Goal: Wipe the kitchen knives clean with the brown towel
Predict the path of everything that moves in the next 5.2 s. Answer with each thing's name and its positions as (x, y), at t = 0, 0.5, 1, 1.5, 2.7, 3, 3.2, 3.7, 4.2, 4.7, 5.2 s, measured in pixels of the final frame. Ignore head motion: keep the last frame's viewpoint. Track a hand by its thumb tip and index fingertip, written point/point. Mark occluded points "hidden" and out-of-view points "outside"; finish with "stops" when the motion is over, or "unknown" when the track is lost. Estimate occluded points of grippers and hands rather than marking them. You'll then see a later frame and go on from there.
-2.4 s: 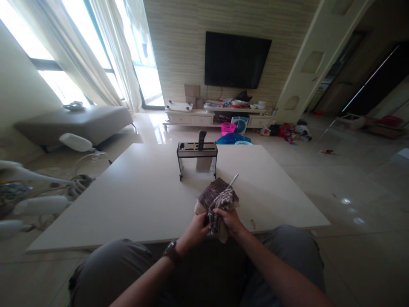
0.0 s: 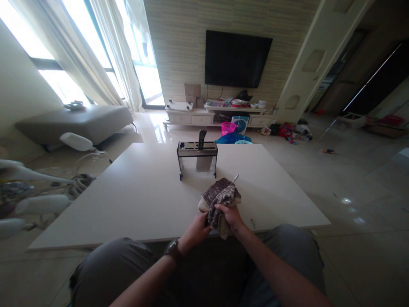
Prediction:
brown towel: (219, 196) (233, 185) (243, 183) (225, 193) (220, 198) (220, 198) (219, 199) (226, 192) (248, 180) (255, 178) (225, 192)
black-handled sharpening steel: (222, 199) (218, 207) (220, 206) (210, 216) (221, 201) (221, 201) (221, 202) (211, 215) (224, 208) (225, 208) (226, 194)
left hand: (215, 224)/(217, 221) (212, 223)/(211, 226) (209, 223)/(208, 226) (211, 223)/(212, 224) (212, 224)/(214, 221) (213, 224)/(214, 221) (212, 224)/(214, 221) (212, 223)/(213, 223) (216, 225)/(214, 227) (211, 229)/(210, 231) (215, 219)/(215, 221)
right hand: (216, 205)/(219, 199) (230, 190)/(234, 187) (238, 187)/(242, 185) (221, 198)/(225, 194) (216, 203)/(219, 198) (216, 203)/(219, 199) (216, 203)/(220, 199) (223, 196)/(226, 194) (246, 184)/(247, 183) (250, 183)/(252, 182) (222, 196)/(225, 193)

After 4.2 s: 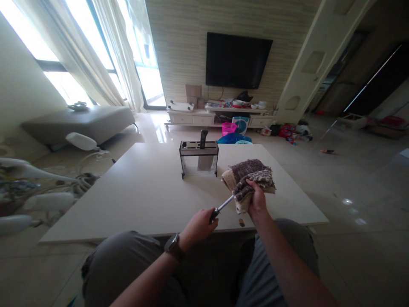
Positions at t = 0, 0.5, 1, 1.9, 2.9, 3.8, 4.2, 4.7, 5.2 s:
brown towel: (248, 177) (254, 175) (226, 188) (229, 183) (218, 192) (218, 193) (217, 192) (219, 192) (226, 188)
black-handled sharpening steel: (224, 204) (226, 204) (227, 191) (216, 207) (222, 192) (221, 193) (220, 192) (221, 192) (213, 211)
right hand: (245, 180)/(246, 180) (249, 180)/(252, 179) (223, 192)/(226, 189) (228, 187)/(229, 187) (216, 196)/(219, 195) (216, 197)/(219, 195) (215, 195)/(218, 193) (215, 196)/(218, 192) (223, 192)/(227, 187)

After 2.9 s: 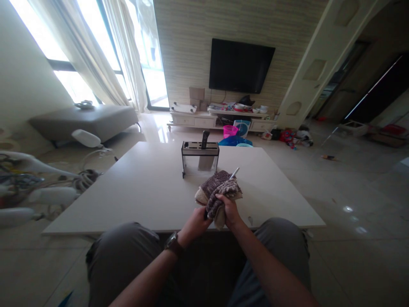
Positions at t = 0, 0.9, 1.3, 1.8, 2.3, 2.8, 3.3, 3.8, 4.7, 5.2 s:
brown towel: (218, 190) (218, 191) (216, 190) (218, 190) (226, 186) (218, 189) (218, 191) (242, 179) (229, 185) (257, 178)
black-handled sharpening steel: (221, 191) (220, 192) (220, 190) (220, 191) (212, 209) (221, 188) (220, 191) (221, 203) (214, 207) (226, 201)
right hand: (216, 194)/(218, 193) (216, 195)/(219, 193) (215, 193)/(218, 191) (214, 194)/(218, 191) (222, 190)/(226, 186) (214, 193)/(219, 188) (214, 195)/(217, 192) (236, 181)/(241, 180) (227, 187)/(229, 186) (253, 180)/(257, 178)

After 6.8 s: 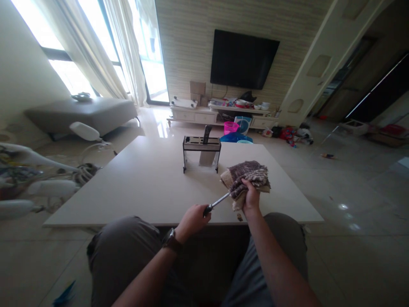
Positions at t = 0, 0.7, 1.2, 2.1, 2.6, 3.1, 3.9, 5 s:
brown towel: (245, 177) (224, 186) (223, 185) (223, 183) (216, 186) (221, 186) (237, 171) (229, 162)
black-handled sharpening steel: (220, 200) (225, 187) (228, 199) (226, 182) hidden hidden (218, 192) (211, 177)
left hand: (209, 214)/(210, 217) (218, 210)/(217, 211) (218, 209)/(214, 220) (216, 206)/(214, 214) (210, 202)/(209, 210) unknown
right hand: (244, 179)/(249, 178) (220, 189)/(224, 186) unknown

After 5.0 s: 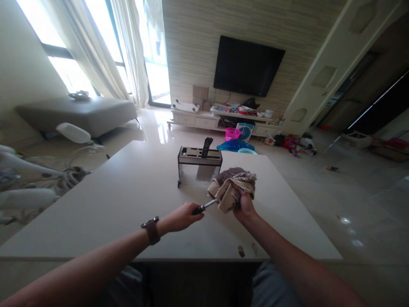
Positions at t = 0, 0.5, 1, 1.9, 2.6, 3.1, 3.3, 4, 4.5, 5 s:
left hand: (206, 216)/(198, 221) (207, 214)/(197, 220) (205, 221)/(196, 225) stops

